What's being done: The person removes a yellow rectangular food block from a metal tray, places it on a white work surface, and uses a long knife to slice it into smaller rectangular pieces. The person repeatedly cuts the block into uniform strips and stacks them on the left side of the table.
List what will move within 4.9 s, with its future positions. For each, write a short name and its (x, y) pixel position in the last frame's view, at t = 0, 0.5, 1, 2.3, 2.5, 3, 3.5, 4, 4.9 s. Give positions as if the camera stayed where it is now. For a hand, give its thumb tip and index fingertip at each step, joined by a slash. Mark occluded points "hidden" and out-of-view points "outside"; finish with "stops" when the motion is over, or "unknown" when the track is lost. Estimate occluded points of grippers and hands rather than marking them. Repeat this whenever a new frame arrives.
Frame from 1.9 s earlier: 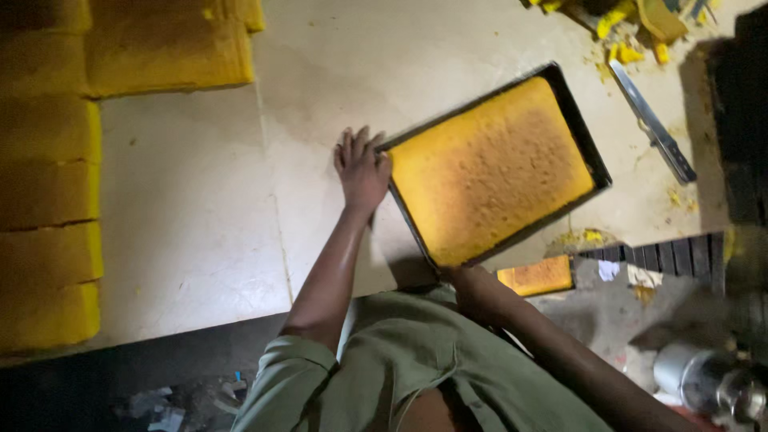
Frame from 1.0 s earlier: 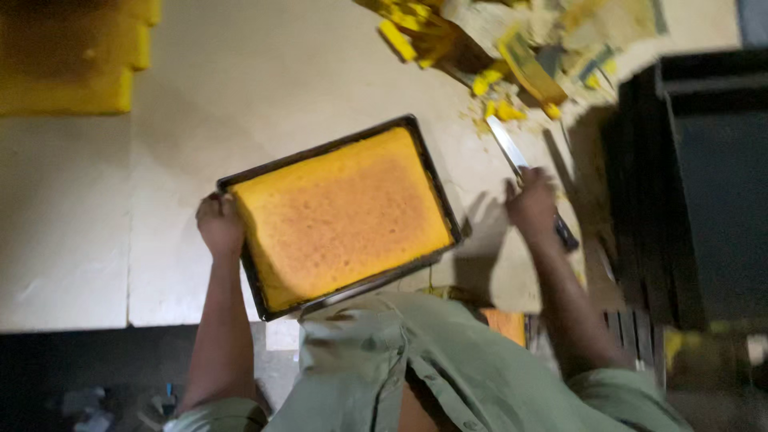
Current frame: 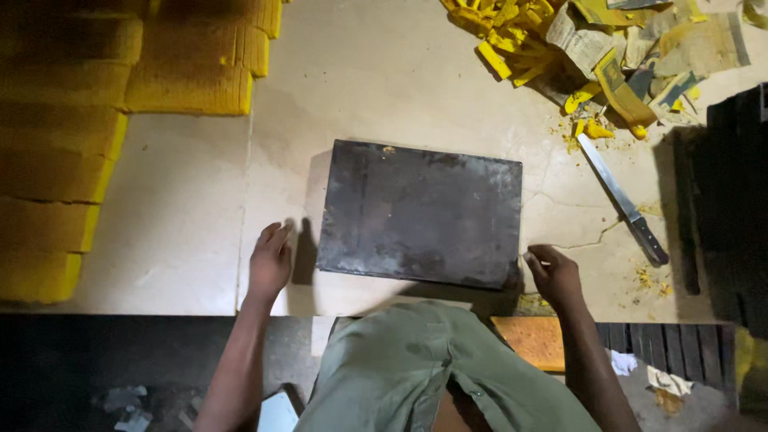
black metal baking tray: (421, 214) (436, 212) (491, 142) outside outside hidden hidden hidden hidden
yellow cake slab: (430, 213) (435, 220) (440, 229) (440, 229) (440, 229) (397, 199) (398, 206) (389, 188) (389, 188)
newspaper lining sheet: hidden hidden (441, 226) (441, 226) (441, 226) (394, 196) (391, 199) (392, 192) (422, 146)
left hand: (285, 247)/(291, 226) (330, 204)/(338, 194) (319, 206)/(315, 163) (494, 267)/(494, 242) (447, 265)/(444, 245) (301, 168)/(300, 154) (313, 149)/(312, 145) (324, 175)/(327, 162) (347, 213)/(345, 203)
right hand: (527, 255)/(530, 248) (548, 216)/(542, 209) (675, 219)/(668, 181) (671, 241)/(679, 226) (517, 275)/(514, 277) (495, 189)/(498, 199) (473, 191)/(486, 207) (469, 193)/(486, 171) (560, 185)/(554, 186)

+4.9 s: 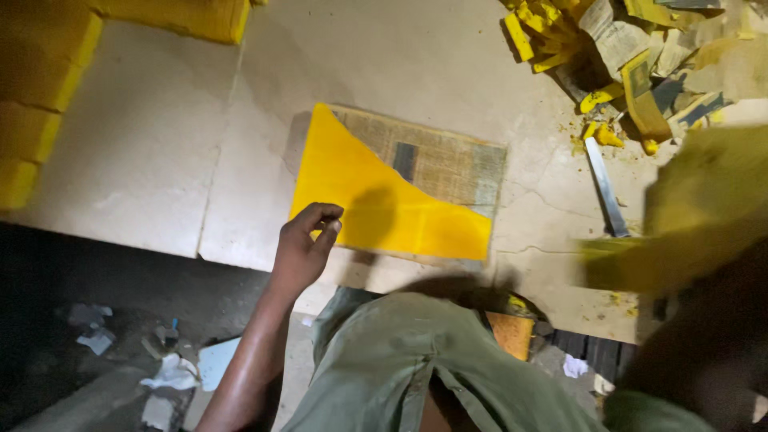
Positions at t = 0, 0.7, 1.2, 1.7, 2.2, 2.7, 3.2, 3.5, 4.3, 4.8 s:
newspaper lining sheet: (434, 162) (420, 160) (470, 143) hidden hidden hidden hidden hidden hidden hidden
narrow newspaper strip: hidden hidden hidden (422, 254) (395, 257) (367, 261) (363, 255) (366, 276) (437, 258) (421, 264)
left hand: (339, 224)/(339, 212) (320, 126)/(325, 125) (445, 141)/(450, 137) (368, 201)/(368, 199) (300, 153)/(300, 146) (266, 244)/(269, 236) (275, 270)/(285, 264) (318, 300)/(321, 292) (416, 281)/(419, 270) (379, 271)/(375, 267)
right hand: (574, 216)/(567, 214) (474, 238)/(498, 223) (464, 160)/(470, 145) (711, 56)/(681, 53) (464, 199)/(462, 191) (406, 264)/(406, 262) (376, 266)/(380, 251) (378, 288)/(374, 258) (461, 269)/(465, 255) (461, 273)/(464, 268)

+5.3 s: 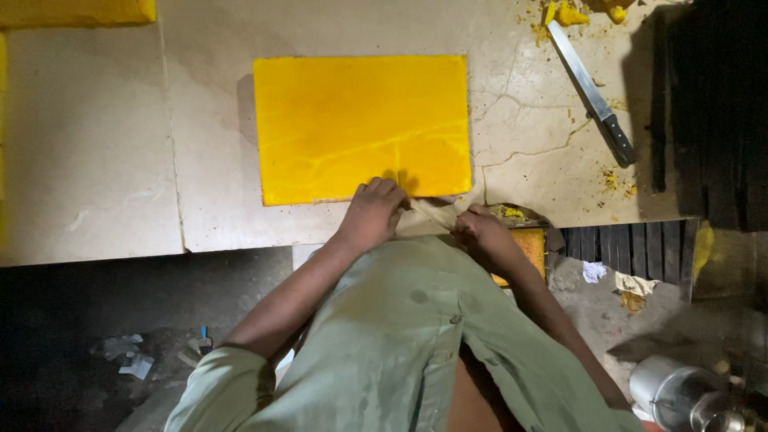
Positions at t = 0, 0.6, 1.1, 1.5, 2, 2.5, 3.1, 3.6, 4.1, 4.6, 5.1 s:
yellow cake slab: (364, 128) (364, 128) (364, 128) (364, 128) (364, 128) (364, 128) (343, 122) (348, 137) (313, 91) (284, 51) (284, 51)
left hand: (397, 213)/(401, 198) (347, 233)/(346, 225) (324, 229)/(323, 223) (241, 184)/(234, 170) (236, 179)/(213, 160) (461, 237)/(458, 215) (272, 197)/(251, 180) (285, 210)/(290, 169) (280, 110)/(316, 93) (253, 149)/(213, 137) (436, 197)/(442, 169)
right hand: (459, 238)/(463, 232) (571, 139)/(574, 132) (448, 191)/(447, 192) (468, 216)/(469, 215) (459, 193)/(459, 198) (627, 165)/(617, 166) (474, 164)/(472, 155) (472, 145)/(468, 172) (435, 120)/(426, 116) (430, 215)/(434, 208) (439, 240)/(435, 225)

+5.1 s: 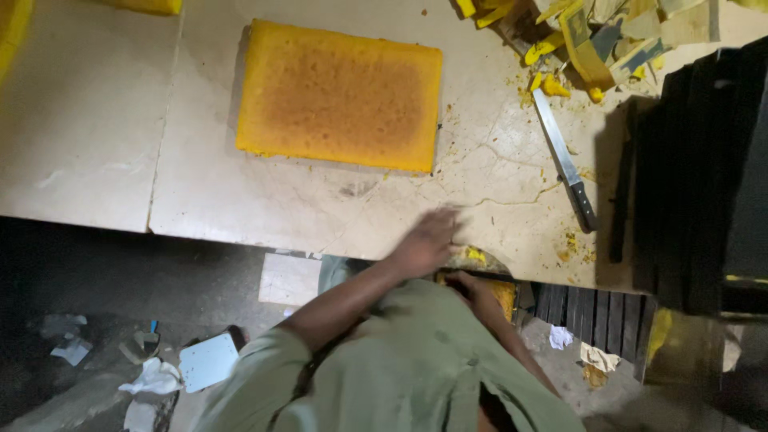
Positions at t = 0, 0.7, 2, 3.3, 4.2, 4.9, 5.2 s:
yellow cake slab: (340, 96) (379, 107) (382, 162) stops
long black-handled knife: (564, 161) (564, 161) (563, 167) (389, 131) (382, 156) (381, 196) (339, 111)
left hand: (453, 252)/(463, 226) (296, 90)/(285, 56) (296, 219)/(271, 175) (338, 225)/(354, 163) (354, 231)/(361, 176) (336, 228)/(341, 174) (300, 224)/(297, 166)
right hand: (446, 291)/(443, 277) (455, 87)/(468, 70) (557, 208)/(561, 195) (376, 175)/(394, 163) (376, 187)/(393, 170) (375, 239)/(393, 219) (336, 163)/(354, 141)

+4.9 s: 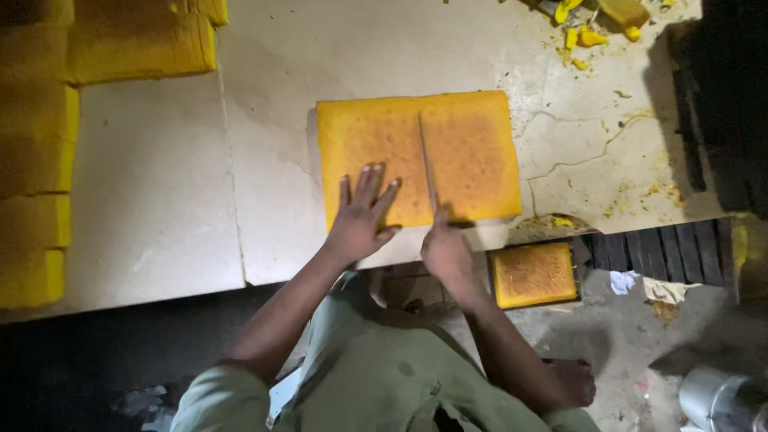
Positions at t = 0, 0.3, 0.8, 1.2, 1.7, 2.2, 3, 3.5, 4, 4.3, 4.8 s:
yellow cake slab: (419, 160) (419, 160) (419, 160) (419, 160) (419, 160) (419, 160) (419, 160) (419, 160) (419, 160) (445, 158) (566, 144)
long black-handled knife: (432, 192) (377, 126) (369, 119) (376, 141) (408, 259) (475, 142) (467, 126) (493, 222) (513, 210) (544, 223) (517, 200)
yellow cake strip: hidden hidden hidden hidden hidden hidden hidden (378, 173) (378, 173) (381, 157) (487, 168)
left hand: (394, 233)/(391, 180) (358, 236)/(345, 182) (358, 226)/(344, 177) (361, 241)/(347, 186) (379, 231)/(365, 178) (361, 229)/(345, 177) (459, 223)/(461, 167) (468, 227)/(470, 176) (461, 224)/(464, 178) (411, 161)/(388, 120) (497, 115)/(496, 83)
right hand: (431, 235)/(444, 212) (380, 171)/(391, 145) (369, 170)/(381, 149) (375, 181)/(389, 156) (410, 295)/(419, 264) (469, 189)/(484, 166) (462, 164)/(479, 138) (497, 260)/(502, 229) (509, 258)/(518, 240) (505, 264)/(520, 262) (492, 234)/(506, 231)

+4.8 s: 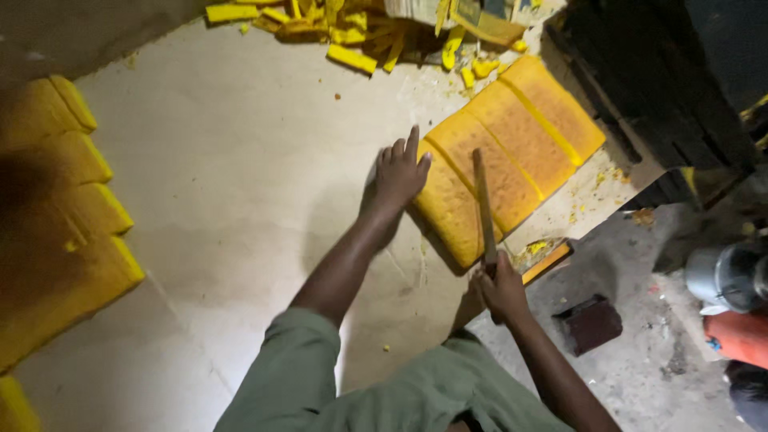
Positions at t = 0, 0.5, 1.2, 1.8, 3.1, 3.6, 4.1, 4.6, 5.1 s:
yellow cake slab: (509, 156) (534, 132) stops
long black-handled knife: (487, 228) (450, 218) (478, 283) (416, 250) (479, 258) (377, 237) (349, 216) (372, 230) (394, 269)
yellow cake strip: (446, 210) (338, 256) (348, 279) (372, 314) (367, 288) (357, 270) (356, 271) (353, 266) (360, 264)
left hand: (435, 161)/(420, 128) (292, 315)/(261, 308) (405, 288)/(375, 235) (434, 290)/(410, 263) (409, 256)/(398, 227) (357, 232)/(339, 203) (355, 233)/(335, 207) (354, 229)/(335, 200) (393, 295)/(376, 264)
right hand: (479, 271)/(489, 262) (461, 269)/(452, 250) (506, 329)/(506, 316) (456, 306)/(450, 279) (506, 304)/(507, 282) (404, 283)/(403, 253) (381, 274)/(379, 248) (395, 283)/(394, 267) (415, 311)/(415, 293)

